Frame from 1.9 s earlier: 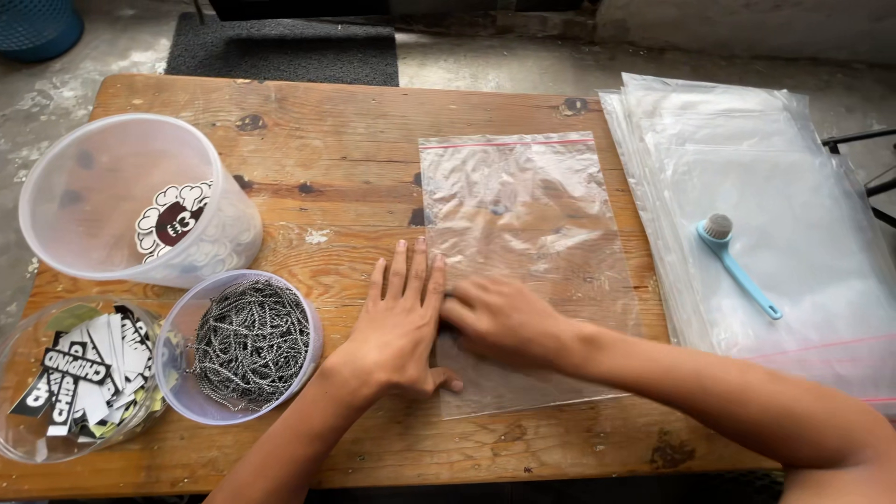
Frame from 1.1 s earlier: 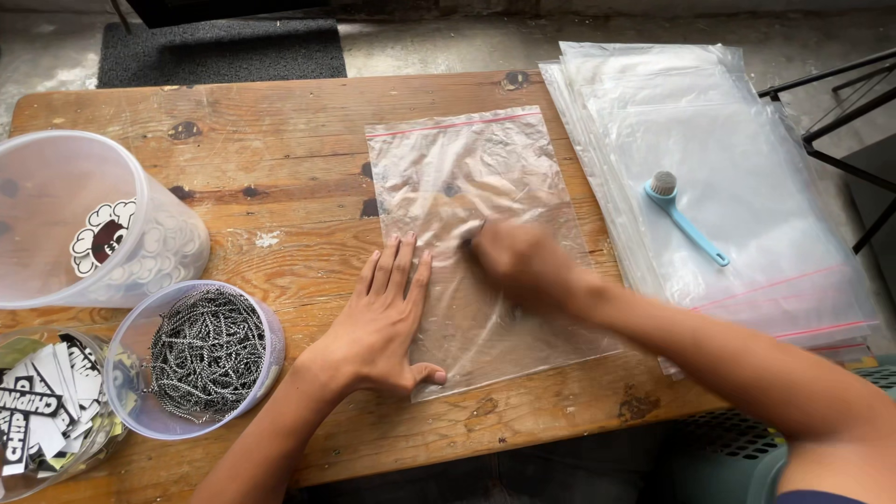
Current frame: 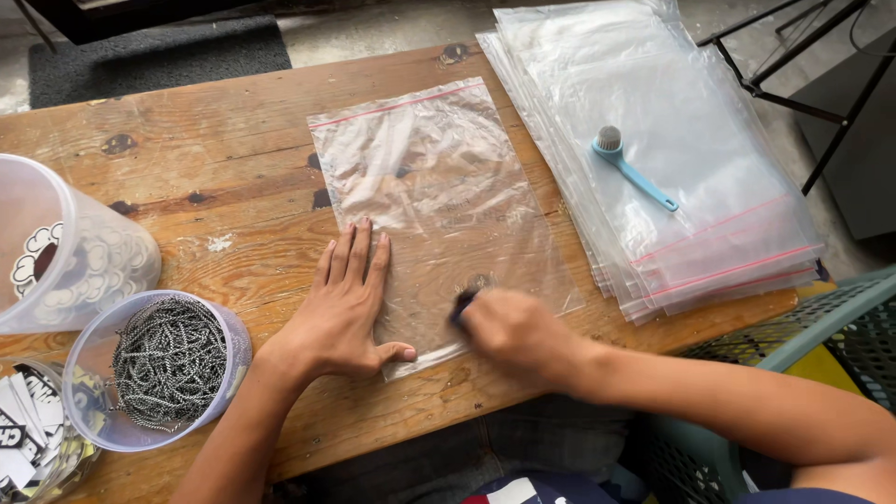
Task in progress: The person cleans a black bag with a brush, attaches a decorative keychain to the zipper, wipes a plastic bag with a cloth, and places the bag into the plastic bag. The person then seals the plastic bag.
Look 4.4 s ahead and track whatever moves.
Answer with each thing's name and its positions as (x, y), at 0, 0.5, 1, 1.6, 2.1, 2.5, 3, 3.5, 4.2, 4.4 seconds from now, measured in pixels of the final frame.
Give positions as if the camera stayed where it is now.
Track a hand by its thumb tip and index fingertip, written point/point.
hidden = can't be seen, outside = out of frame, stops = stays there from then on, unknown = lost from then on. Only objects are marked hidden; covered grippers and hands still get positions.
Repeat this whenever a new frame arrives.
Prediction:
clear plastic zip bag: (437, 224) (430, 220) (451, 215) (462, 229) (464, 227) (446, 216) (423, 164) (436, 226) stops
black cloth: (463, 308) (538, 294) (389, 289) (374, 216) (431, 121) (581, 81) stops
left hand: (418, 365)/(383, 239) (422, 366)/(383, 241) (372, 323)/(384, 242) (423, 360)/(341, 229) (418, 353)/(424, 269) (393, 307)/(427, 280) (268, 122)/(286, 136) (468, 358)/(445, 327) (462, 343)/(455, 344) (458, 332)/(452, 333)
right hand: (469, 325)/(473, 325) (544, 316)/(547, 306) (391, 323)/(374, 306) (366, 213)/(352, 208) (437, 109)/(434, 106) (603, 72)/(620, 39) (550, 237)/(549, 238) (522, 244)/(535, 223) (493, 329)/(500, 319) (490, 336)/(497, 323)

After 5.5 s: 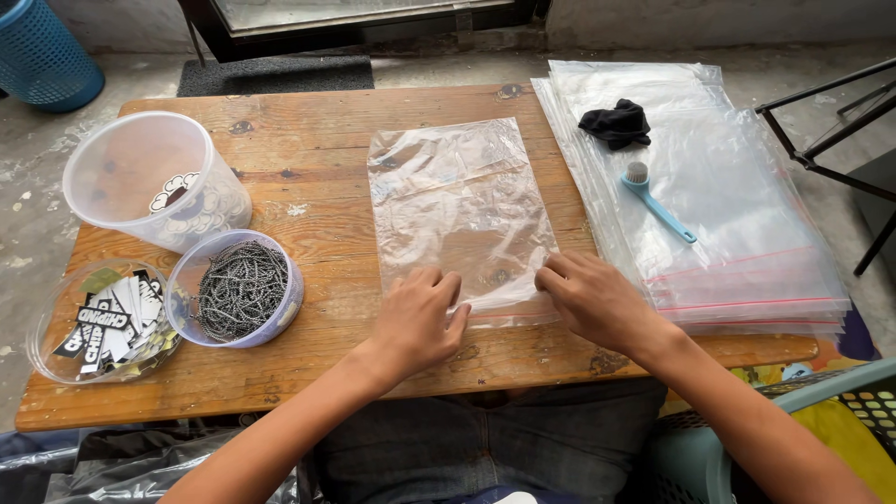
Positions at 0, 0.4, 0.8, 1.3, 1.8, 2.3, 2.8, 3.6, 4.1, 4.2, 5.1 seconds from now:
black bag with keychain: hidden hidden outside outside outside (884, 496) (515, 299) (496, 282) (464, 303) (465, 305) (585, 284)
left hand: (465, 313)/(450, 305) (416, 336)/(407, 306) (604, 390)/(593, 356) (727, 496)/(719, 479) (723, 502)/(715, 464) (814, 299)/(775, 302) (458, 238)/(431, 185) (453, 224)/(448, 209) (442, 225)/(461, 211) (440, 226)/(469, 204) (492, 283)/(503, 237)
right hand: (554, 289)/(550, 290) (559, 310)/(566, 294) (757, 419)/(770, 401) outside outside outside (578, 329)/(577, 288) (551, 293)/(554, 239) (414, 308)/(463, 226) (417, 304)/(466, 235) (590, 254)/(599, 221)

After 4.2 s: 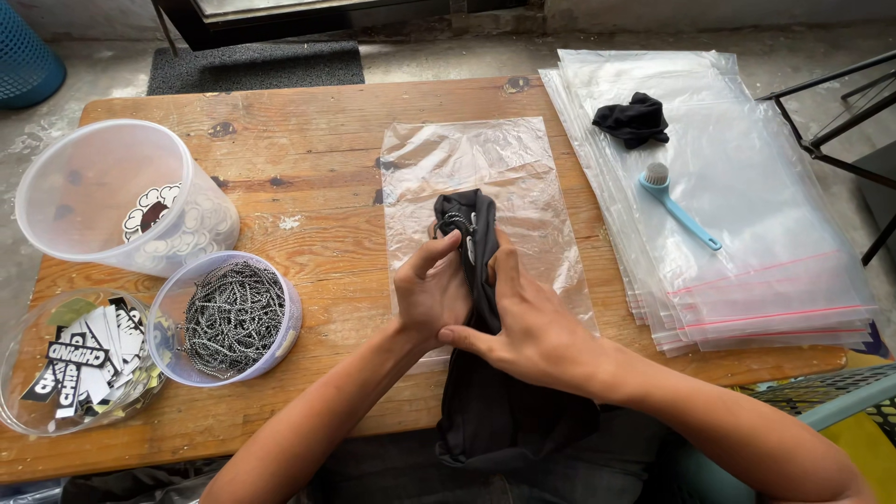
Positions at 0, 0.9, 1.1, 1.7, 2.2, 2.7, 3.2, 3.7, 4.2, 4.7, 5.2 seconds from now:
clear plastic zip bag: (484, 231) (474, 210) (470, 201) (471, 184) (461, 173) (411, 165) (405, 178) (441, 182) (465, 179) (486, 181) (481, 188)
black bag with keychain: (493, 333) (626, 308) (629, 311) (621, 357) (600, 344) (542, 312) (512, 296) (526, 307) (531, 301) (536, 300) (527, 294)
left hand: (454, 237)/(483, 210) (511, 295)/(520, 245) (512, 324)/(496, 294) (481, 239)/(474, 254) (478, 208)/(473, 224) (514, 237)/(504, 242) (496, 315)/(455, 255) (447, 294)/(446, 268) (441, 276)/(436, 266) (458, 283)/(448, 277) (465, 315)/(449, 283)
right hand: (439, 332)/(487, 250) (622, 267)/(632, 232) (620, 276)/(632, 240) (598, 329)/(584, 295) (555, 294)/(554, 258) (506, 255)/(527, 225) (542, 233)/(549, 209) (570, 244)/(582, 254) (590, 233)/(592, 234) (602, 257)/(594, 246) (592, 263)/(597, 248)

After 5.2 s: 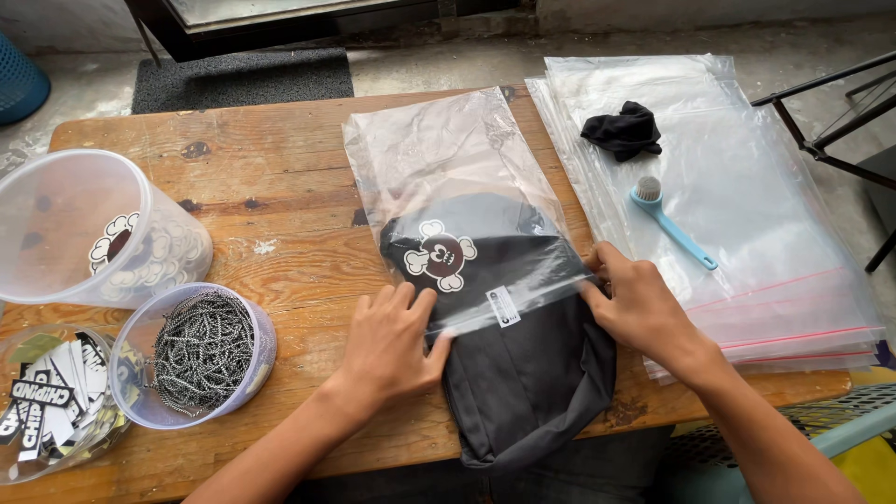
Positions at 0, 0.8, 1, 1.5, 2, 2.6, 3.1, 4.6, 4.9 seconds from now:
black bag with keychain: (507, 322) (478, 277) (477, 275) (475, 261) (472, 222) (468, 207) stops
left hand: (446, 341)/(429, 306) (447, 332)/(415, 325) (441, 341)/(421, 327) (470, 406)/(428, 325) (450, 338)/(416, 328) (431, 319)/(411, 314) (432, 339)/(400, 292) (488, 338)/(464, 247) (319, 373)/(320, 331)
right hand: (578, 285)/(584, 269) (571, 281)/(582, 259) (571, 286)/(578, 274) (578, 278)/(581, 269) (578, 274)/(577, 270) (581, 289)/(580, 270) (550, 298)/(570, 262) (479, 260)/(510, 198) (382, 293)/(379, 249)

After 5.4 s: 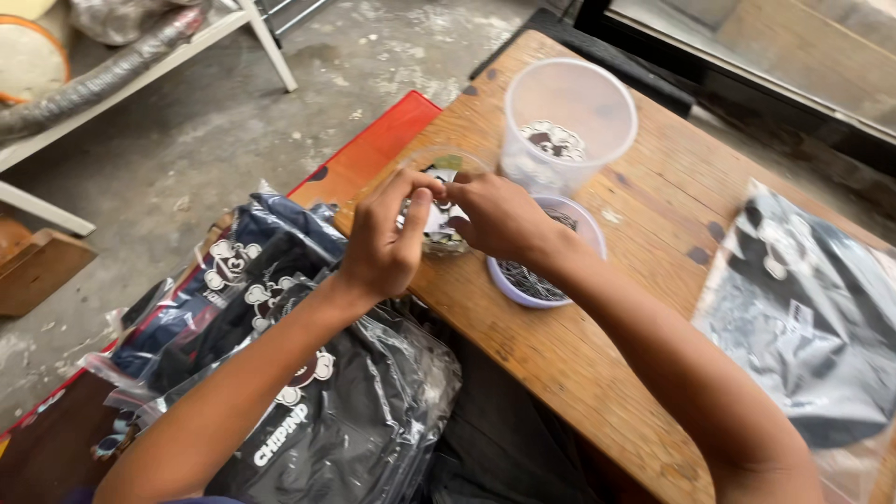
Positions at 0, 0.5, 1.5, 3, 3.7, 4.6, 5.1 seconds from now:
black and white logo sticker: hidden hidden (856, 497) (794, 319) stops
left hand: (421, 190)/(442, 195) (426, 174)/(437, 175) (738, 454)/(798, 422) (756, 431)/(792, 414) (749, 422)/(774, 409) (735, 425)/(767, 411) (737, 423)/(768, 412)
right hand: (452, 224)/(449, 207) (442, 208)/(444, 209) outside outside (880, 503)/outside (882, 501)/outside (866, 494)/(858, 497)

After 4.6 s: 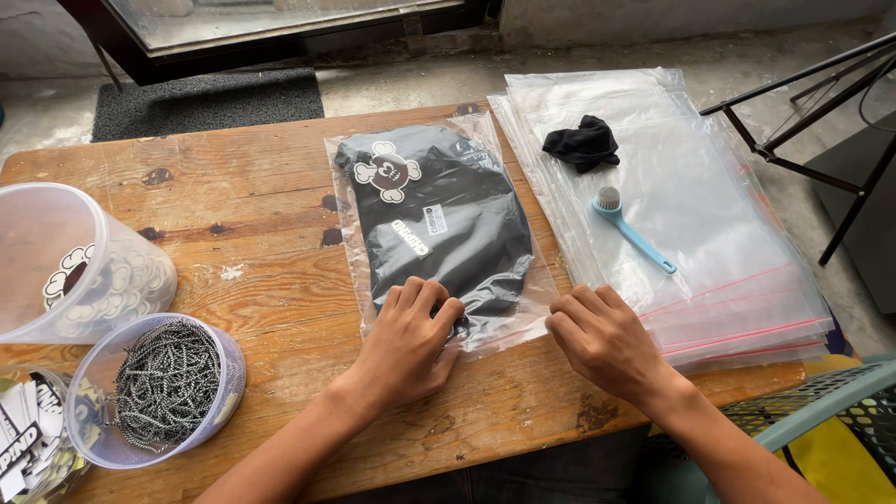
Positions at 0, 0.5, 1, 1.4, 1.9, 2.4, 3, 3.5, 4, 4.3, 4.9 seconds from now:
right hand: (551, 315)/(556, 328) (542, 319)/(540, 326) (532, 320)/(532, 329) (526, 318)/(524, 330) (519, 320)/(518, 327) (512, 322)/(516, 332) (506, 324)/(513, 333) (499, 327)/(508, 336) (493, 325)/(503, 334) (490, 328)/(498, 340) (484, 332)/(490, 343)

